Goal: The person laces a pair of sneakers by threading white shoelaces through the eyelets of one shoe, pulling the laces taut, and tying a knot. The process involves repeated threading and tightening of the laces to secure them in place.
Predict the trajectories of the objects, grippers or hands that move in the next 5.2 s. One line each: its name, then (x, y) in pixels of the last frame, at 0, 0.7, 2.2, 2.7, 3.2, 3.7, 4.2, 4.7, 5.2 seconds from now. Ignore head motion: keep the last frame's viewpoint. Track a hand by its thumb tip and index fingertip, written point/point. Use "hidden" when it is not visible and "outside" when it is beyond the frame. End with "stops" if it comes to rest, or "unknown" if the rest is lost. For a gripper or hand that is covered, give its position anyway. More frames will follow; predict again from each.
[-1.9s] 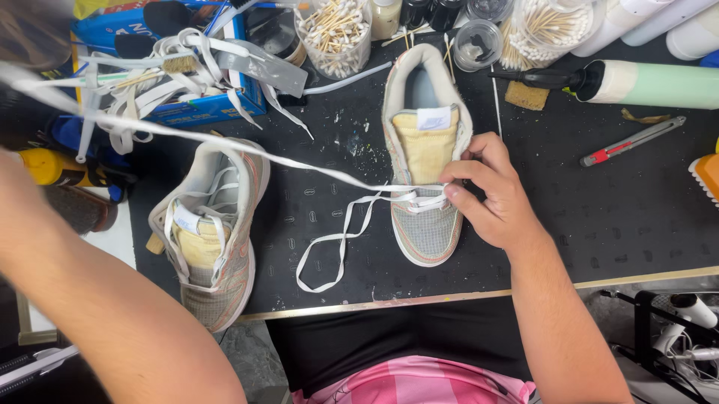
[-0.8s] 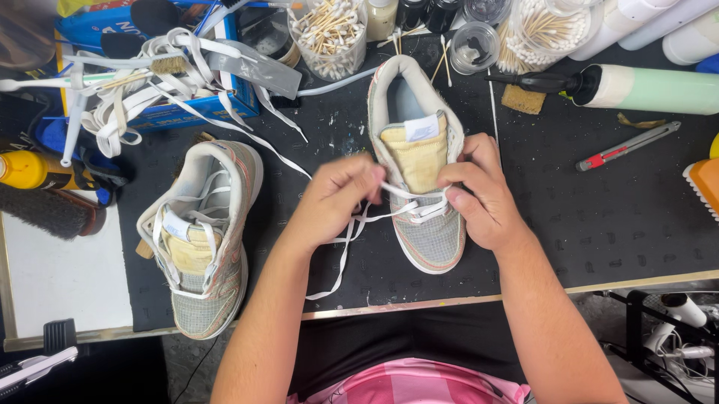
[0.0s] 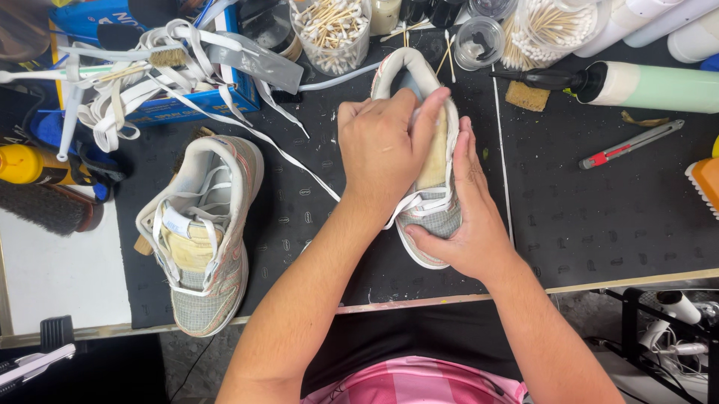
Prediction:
white shoelace: (404, 202) (404, 202) (427, 200) (428, 200) (433, 201) (416, 208) stops
left hand: (440, 99)/(413, 124) (446, 123)/(416, 119) (311, 248)/(314, 233) (306, 208)/(300, 191) (334, 242)/(331, 233) (309, 157)/(306, 142) (371, 203)/(376, 187) (398, 205)/(392, 198) (401, 199)/(401, 173)
right hand: (410, 233)/(469, 129) (408, 230)/(461, 132) (685, 153)/(665, 154) (544, 161)/(554, 147) (486, 211)/(481, 192) (426, 206)/(431, 189) (422, 203)/(423, 188) (427, 200)/(422, 187) (422, 199)/(415, 179)

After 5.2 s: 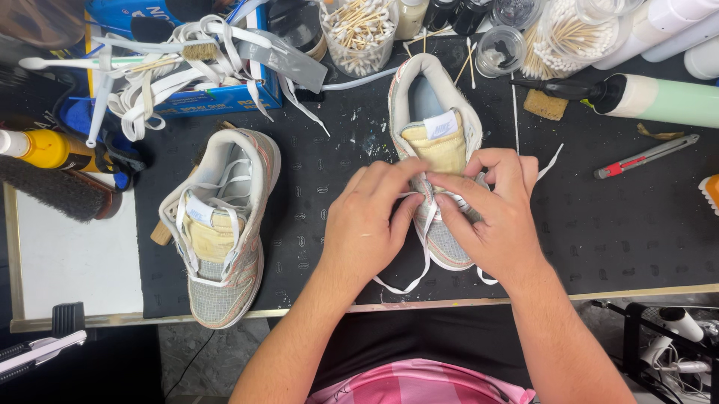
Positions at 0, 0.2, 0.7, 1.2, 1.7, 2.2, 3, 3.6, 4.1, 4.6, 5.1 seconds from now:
white shoelace: (431, 209) (432, 209) (457, 197) (463, 194) (464, 197) (457, 200) (462, 202) (448, 204) (444, 204) (450, 203) (463, 199)
left hand: (421, 199)/(422, 173) (424, 198)/(433, 174) (418, 191)/(433, 177) (417, 187)/(429, 175) (420, 187)/(432, 175) (432, 207)/(437, 191) (427, 208)/(438, 182) (304, 216)/(311, 219) (206, 227)/(192, 221) (431, 211)/(435, 190) (452, 195)/(457, 178)
right hand: (440, 202)/(435, 181) (440, 199)/(438, 183) (534, 157)/(535, 164) (693, 151)/(680, 155) (635, 180)/(650, 168) (477, 209)/(481, 189) (520, 211)/(519, 197) (572, 170)/(584, 166) (545, 169)/(546, 170) (478, 194)/(476, 183) (472, 191)/(477, 181)

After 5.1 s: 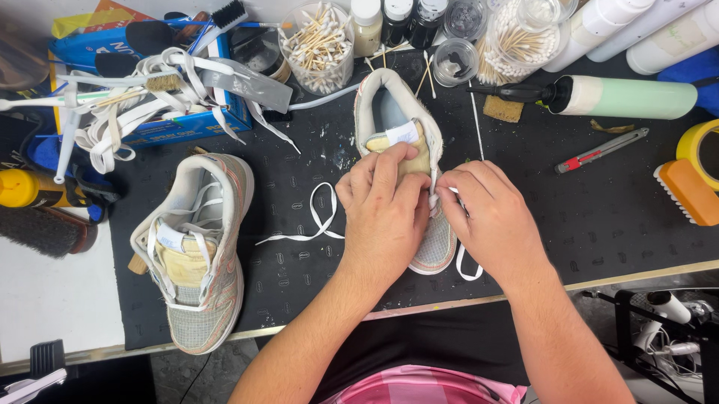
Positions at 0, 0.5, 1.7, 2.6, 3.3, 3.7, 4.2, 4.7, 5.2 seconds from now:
white shoelace: (434, 202) (435, 204) (395, 210) (424, 210) (418, 212) (414, 216) (411, 218) (407, 217) (401, 216)
left hand: (423, 200)/(426, 182) (421, 195)/(419, 177) outside (419, 200)/(412, 191) (419, 180)/(406, 167) (421, 179)/(405, 171) (423, 170)/(402, 161) (432, 165)/(410, 147) (436, 159)/(412, 144)
right hand: (442, 193)/(445, 183) (440, 194)/(433, 166) (436, 198)/(426, 186) (432, 195)/(438, 194) (436, 197)/(441, 196) (435, 209)/(434, 200) (428, 219)/(431, 209) (420, 217)/(420, 203) (413, 224)/(420, 212)

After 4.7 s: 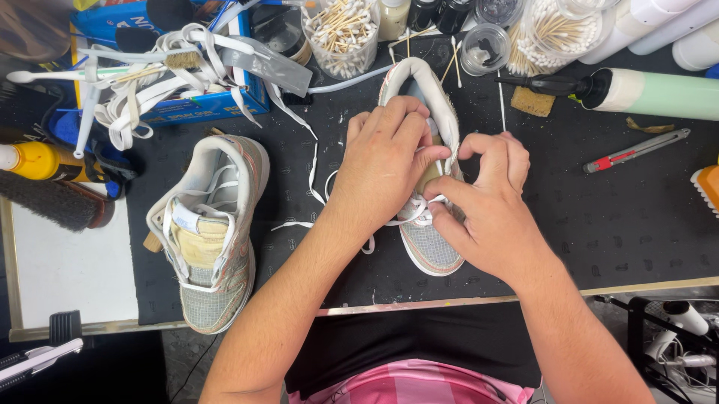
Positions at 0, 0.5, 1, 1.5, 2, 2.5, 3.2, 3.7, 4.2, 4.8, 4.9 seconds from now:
left hand: (448, 157)/(426, 137) (453, 150)/(428, 133) (449, 155)/(425, 144) (448, 155)/(427, 144) (453, 151)/(432, 139) (450, 151)/(433, 140) (442, 146)/(435, 129) (443, 148)/(426, 138) (439, 179)/(406, 155) (417, 188)/(417, 175) (420, 183)/(420, 166)
right hand: (433, 210)/(433, 196) (425, 217)/(433, 205) (429, 219)/(431, 200) (426, 215)/(432, 206) (424, 216)/(423, 203) (423, 210)/(427, 201) (419, 209)/(426, 202) (446, 205)/(438, 189) (436, 212)/(434, 196) (435, 205)/(431, 186) (437, 205)/(435, 180)

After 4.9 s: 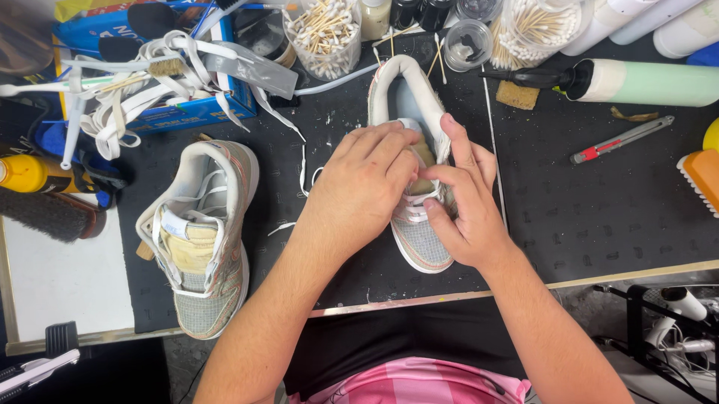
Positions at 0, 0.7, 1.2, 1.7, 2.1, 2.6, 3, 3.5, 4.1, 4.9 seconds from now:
white shoelace: (415, 204) (419, 203) (441, 196) (418, 194) (420, 199) (420, 199) (427, 200) (423, 199) stops
left hand: (410, 179)/(409, 162) (402, 156)/(403, 137) (418, 177)/(398, 165) (289, 192)/(286, 208) (408, 154)/(402, 123) (423, 167)/(425, 135) (413, 210)/(409, 192) (408, 197)/(399, 190) (409, 202)/(409, 182) (399, 195)/(410, 168)
right hand: (428, 201)/(426, 176) (401, 197)/(410, 189) (595, 188)/(578, 193) (684, 182)/(688, 162) (455, 219)/(443, 203) (449, 208)/(439, 198) (445, 206)/(439, 196) (432, 211)/(438, 195) (429, 213)/(424, 200) (439, 198)/(442, 178)

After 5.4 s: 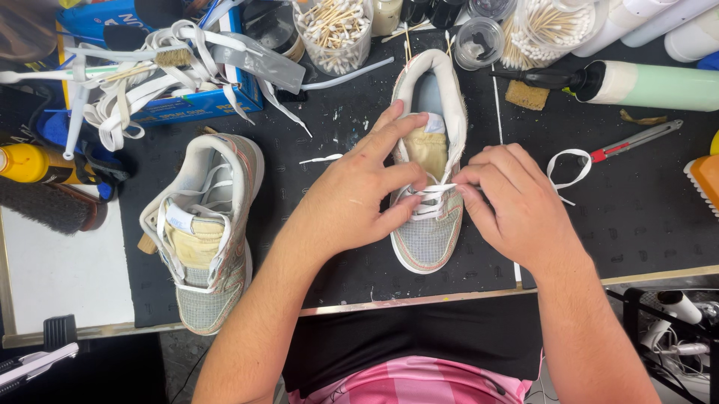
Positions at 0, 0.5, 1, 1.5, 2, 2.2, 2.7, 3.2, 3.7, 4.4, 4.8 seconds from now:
grey and pink sneaker with yellow tongue: (428, 162) (429, 163) (427, 170) (428, 164) (423, 168) (414, 177) (407, 183) stops
white shoelace: (433, 195) (435, 189) (434, 195) (448, 188) (441, 193) (423, 203) (421, 213) (409, 212) (417, 213) (406, 217) (405, 222)
left hand: (411, 204)/(415, 192) (415, 189)/(416, 174) (431, 148)/(412, 111) (405, 171)/(394, 143) (403, 166)/(395, 150) (425, 166)/(417, 158) (411, 219)/(398, 183) (372, 218)/(372, 216) (312, 277)/(326, 263) (324, 176)/(322, 163) (372, 220)/(368, 208)
right hand: (459, 190)/(461, 177) (468, 168)/(473, 163) (467, 170)/(472, 168) (476, 157)/(479, 154) (467, 170)/(469, 167) (455, 185)/(455, 182) (442, 222)/(449, 203) (460, 216)/(465, 205) (481, 203)/(480, 195) (411, 220)/(411, 201) (419, 207)/(417, 196)

